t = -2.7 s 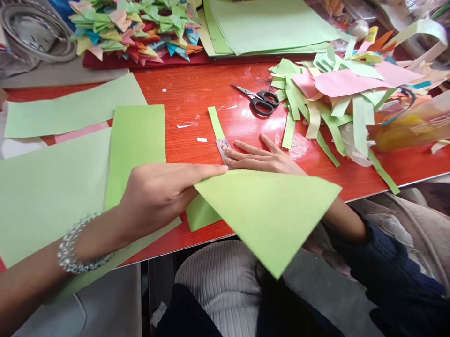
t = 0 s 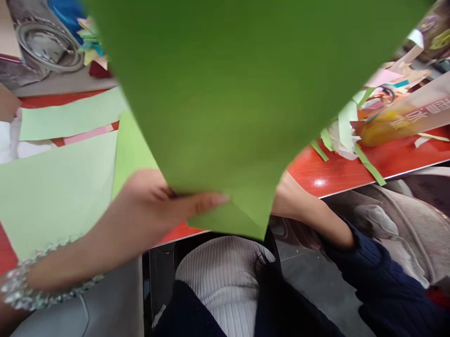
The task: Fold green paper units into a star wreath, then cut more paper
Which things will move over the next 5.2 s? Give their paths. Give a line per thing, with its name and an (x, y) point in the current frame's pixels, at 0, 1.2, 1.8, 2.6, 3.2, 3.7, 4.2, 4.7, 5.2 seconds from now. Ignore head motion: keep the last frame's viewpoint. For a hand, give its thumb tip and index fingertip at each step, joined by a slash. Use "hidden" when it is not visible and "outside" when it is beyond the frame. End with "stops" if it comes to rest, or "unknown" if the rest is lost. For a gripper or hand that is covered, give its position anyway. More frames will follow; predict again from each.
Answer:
creased green paper sheet: (236, 117) (216, 170) (224, 201) (226, 204) (214, 186) (213, 183) (215, 174) stops
small patterned ruler: (234, 179) (234, 179) (234, 179) (264, 135) (265, 163) (260, 164) (262, 161) (262, 157) (307, 120)
left hand: (221, 193)/(223, 183) (180, 134)/(188, 103) (163, 190)/(165, 206) (214, 211)/(230, 180) (208, 195)/(207, 147) (203, 185)/(212, 155) (208, 198)/(224, 176) (208, 197)/(223, 175) (212, 199)/(221, 165)
right hand: (232, 204)/(225, 181) (226, 192)/(263, 188) (268, 183)/(290, 199) (269, 173)/(255, 156) (291, 210)/(271, 191) (275, 207)/(267, 192) (274, 210)/(273, 178) (271, 199)/(264, 176) (315, 165)/(311, 139)

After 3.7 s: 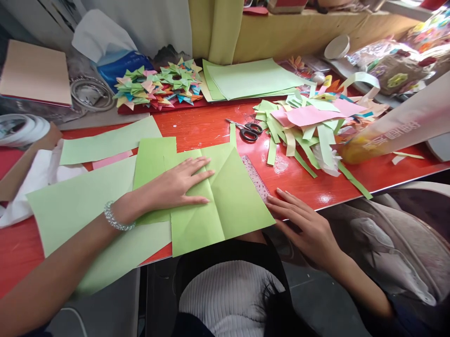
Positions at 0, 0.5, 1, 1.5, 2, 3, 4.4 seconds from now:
creased green paper sheet: (217, 198) (218, 191) (218, 190) (220, 192) (220, 192) (213, 183) (214, 180)
small patterned ruler: (257, 182) (257, 178) (257, 176) (286, 149) (228, 197) (227, 192) (229, 192)
left hand: (208, 200)/(215, 174) (213, 212)/(226, 192) (213, 211)/(225, 191) (216, 212)/(224, 183) (219, 218)/(219, 189) (188, 200)/(214, 204) (193, 193)/(213, 203)
right hand: (273, 220)/(265, 206) (273, 224)/(268, 194) (269, 212)/(261, 192) (301, 182)/(295, 161) (239, 215)/(228, 193) (242, 228)/(225, 193) (243, 225)/(225, 195)

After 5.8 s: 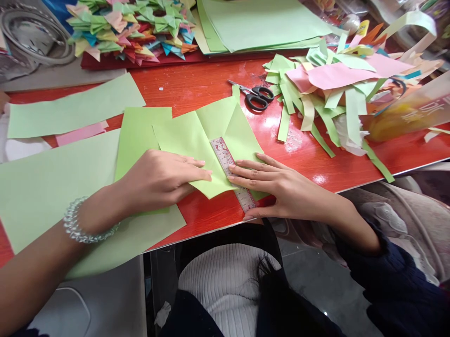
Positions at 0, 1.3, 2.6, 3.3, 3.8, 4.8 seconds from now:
creased green paper sheet: (210, 152) (207, 159) (211, 165) (219, 183) stops
small patterned ruler: (233, 174) (227, 166) (225, 159) (226, 151) (223, 155) (224, 157)
left hand: (190, 175)/(209, 181) (170, 166)/(207, 173) (165, 158)/(200, 166) (164, 162)/(198, 170) (200, 135)/(187, 123) (207, 121)/(201, 126)
right hand: (246, 212)/(226, 178) (242, 209)/(221, 168) (237, 174)/(216, 159) (223, 159)/(206, 130) (214, 152)/(199, 122) (213, 154)/(196, 124)

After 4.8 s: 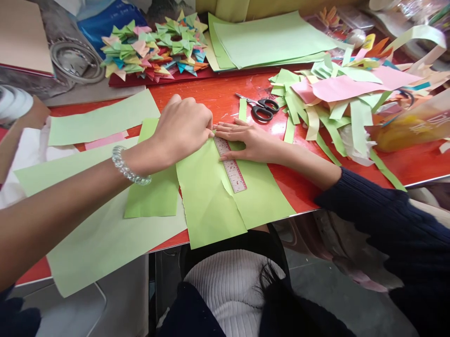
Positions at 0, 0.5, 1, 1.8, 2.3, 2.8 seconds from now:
creased green paper sheet: (224, 187) (221, 185) (221, 184) (213, 184) (211, 186) (201, 173)
small patterned ruler: (231, 164) (233, 169) (233, 171) (233, 177) (235, 183) (236, 188)
left hand: (216, 131)/(210, 135) (196, 136)/(189, 137) (203, 137)/(199, 149) (195, 155)/(181, 161) (212, 162)/(207, 167) (207, 167)/(204, 163)
right hand: (220, 161)/(206, 134) (224, 167)/(209, 137) (225, 171)/(210, 139) (227, 185)/(213, 144) (227, 190)/(217, 150) (229, 194)/(218, 151)

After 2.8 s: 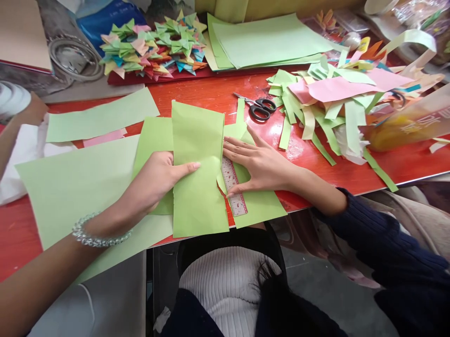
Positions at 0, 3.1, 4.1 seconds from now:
creased green paper sheet: (199, 170) (240, 150) (243, 173)
small patterned ruler: (233, 185) hidden (262, 130)
left hand: (204, 164)/(202, 160) (212, 122)/(210, 130) (202, 130)/(180, 142)
right hand: (226, 191)/(216, 149) (248, 154)/(264, 167) (261, 151)/(265, 129)

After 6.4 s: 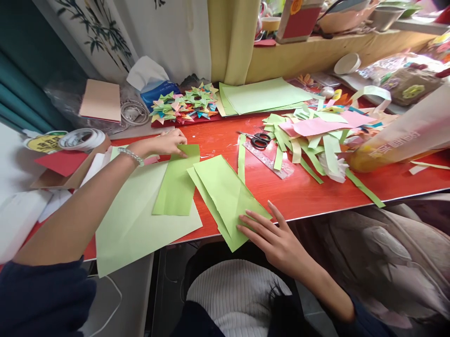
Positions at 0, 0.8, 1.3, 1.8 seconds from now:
creased green paper sheet: (229, 198) (243, 202) (238, 200) (251, 173)
torn green paper half: (212, 208) (243, 237) (236, 212) (247, 178)
green paper rectangle: (176, 182) (220, 196) (226, 199) (247, 175)
left hand: (187, 154)/(180, 148) (212, 159)/(206, 162) (216, 171)/(210, 165) (215, 172)/(210, 157)
right hand: (261, 235)/(236, 229) (260, 236)/(240, 258) (257, 235)/(255, 256) (292, 190)/(293, 174)

